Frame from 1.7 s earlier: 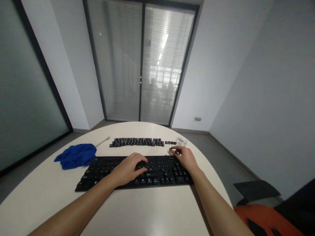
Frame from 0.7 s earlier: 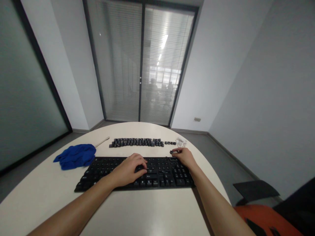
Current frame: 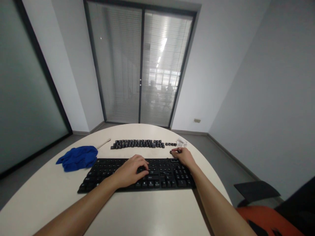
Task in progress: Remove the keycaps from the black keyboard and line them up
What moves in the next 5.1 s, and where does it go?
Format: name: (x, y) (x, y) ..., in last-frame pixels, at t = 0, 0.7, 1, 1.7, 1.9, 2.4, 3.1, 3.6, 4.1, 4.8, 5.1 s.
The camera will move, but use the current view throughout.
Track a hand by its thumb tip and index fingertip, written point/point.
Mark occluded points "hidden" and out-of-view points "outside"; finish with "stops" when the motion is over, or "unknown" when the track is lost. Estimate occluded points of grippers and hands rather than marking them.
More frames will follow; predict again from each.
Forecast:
wire keycap puller with black handle: (177, 151) (171, 143) (170, 143) (181, 144) (186, 148) (183, 147) (178, 151) (180, 151) stops
black keycap: (171, 152) (167, 147) stops
left hand: (148, 172)/(147, 171) (148, 172)/(148, 171) (148, 172)/(148, 171) (149, 181)/(148, 172) (149, 179)/(147, 173) (147, 179)/(145, 172) unknown
right hand: (173, 152)/(173, 151) (169, 147)/(170, 146) (168, 146)/(169, 146) (173, 138)/(175, 148) (178, 142)/(177, 150) (180, 142)/(179, 153) (176, 145)/(174, 153) (179, 143)/(174, 146) (181, 144)/(176, 142) (187, 142)/(182, 143) (186, 142)/(180, 146)

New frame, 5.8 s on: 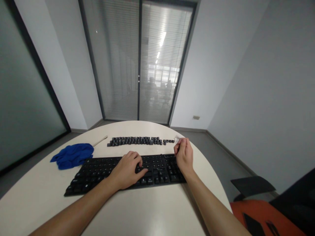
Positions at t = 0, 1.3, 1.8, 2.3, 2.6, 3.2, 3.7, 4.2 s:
right hand: (184, 139)/(178, 145) (181, 136)/(182, 149) (180, 139)/(180, 149) (177, 140)/(176, 151) (182, 138)/(181, 148) (184, 139)/(183, 149) (179, 140)/(177, 151) (172, 147)/(173, 153)

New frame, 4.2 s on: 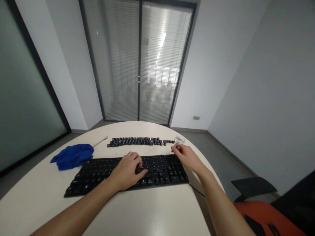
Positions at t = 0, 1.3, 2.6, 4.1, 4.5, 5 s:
wire keycap puller with black handle: (177, 148) (177, 152) (171, 148) (163, 161) (163, 160) (162, 163)
left hand: (146, 170)/(140, 169) (146, 169)/(140, 167) (146, 165)/(143, 163) (144, 166)/(148, 161) (146, 166)/(148, 163) (143, 161)/(148, 159)
right hand: (172, 148)/(173, 153) (171, 158)/(174, 161) (163, 151)/(161, 148) (149, 163)/(148, 161) stops

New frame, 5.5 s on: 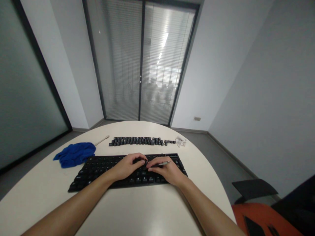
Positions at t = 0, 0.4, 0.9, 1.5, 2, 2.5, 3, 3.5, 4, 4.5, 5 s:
wire keycap puller with black handle: (162, 164) (165, 159) (157, 164) (172, 151) (174, 146) (169, 142) (170, 143) (186, 145) (184, 147) (182, 148) (184, 150)
black keycap: hidden hidden (150, 165) (167, 149) (172, 148) (169, 145) stops
left hand: (145, 161)/(148, 162) (144, 158)/(148, 158) (145, 160)/(148, 159) (146, 167)/(149, 162) stops
right hand: (148, 169)/(147, 168) (155, 158)/(151, 158) (150, 165)/(147, 159) (170, 151)/(169, 149) (174, 149)/(174, 147) (172, 145)/(172, 144) (172, 145)/(173, 143) (181, 141)/(181, 145) (181, 141)/(180, 147) (180, 141)/(178, 150) (182, 141)/(181, 151)

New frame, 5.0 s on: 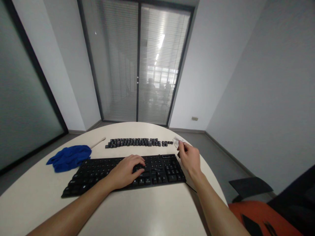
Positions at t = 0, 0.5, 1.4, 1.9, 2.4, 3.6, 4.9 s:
wire keycap puller with black handle: (181, 151) (181, 150) (180, 153) (183, 153) (183, 152) (180, 152) (166, 156)
right hand: (179, 142)/(178, 151) (179, 142)/(177, 152) (177, 144)/(176, 154) (175, 152)/(176, 159) (174, 152)/(176, 160) (174, 157)/(174, 158) (156, 155)/(154, 153)

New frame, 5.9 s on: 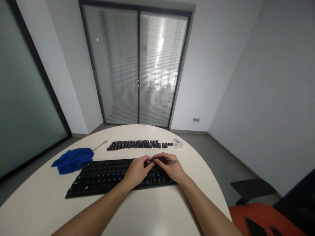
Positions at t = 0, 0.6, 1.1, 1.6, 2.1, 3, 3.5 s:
wire keycap puller with black handle: (168, 161) (168, 159) (163, 162) (162, 162) (169, 155) (175, 146) (173, 144)
black keycap: hidden hidden hidden (154, 160) (162, 153) (172, 150) (171, 147)
right hand: (156, 161)/(153, 158) (158, 156)/(156, 159) (158, 158)/(154, 159) (156, 162)/(155, 160) (163, 154)/(162, 153) (173, 148)/(174, 149) (171, 146)/(173, 147)

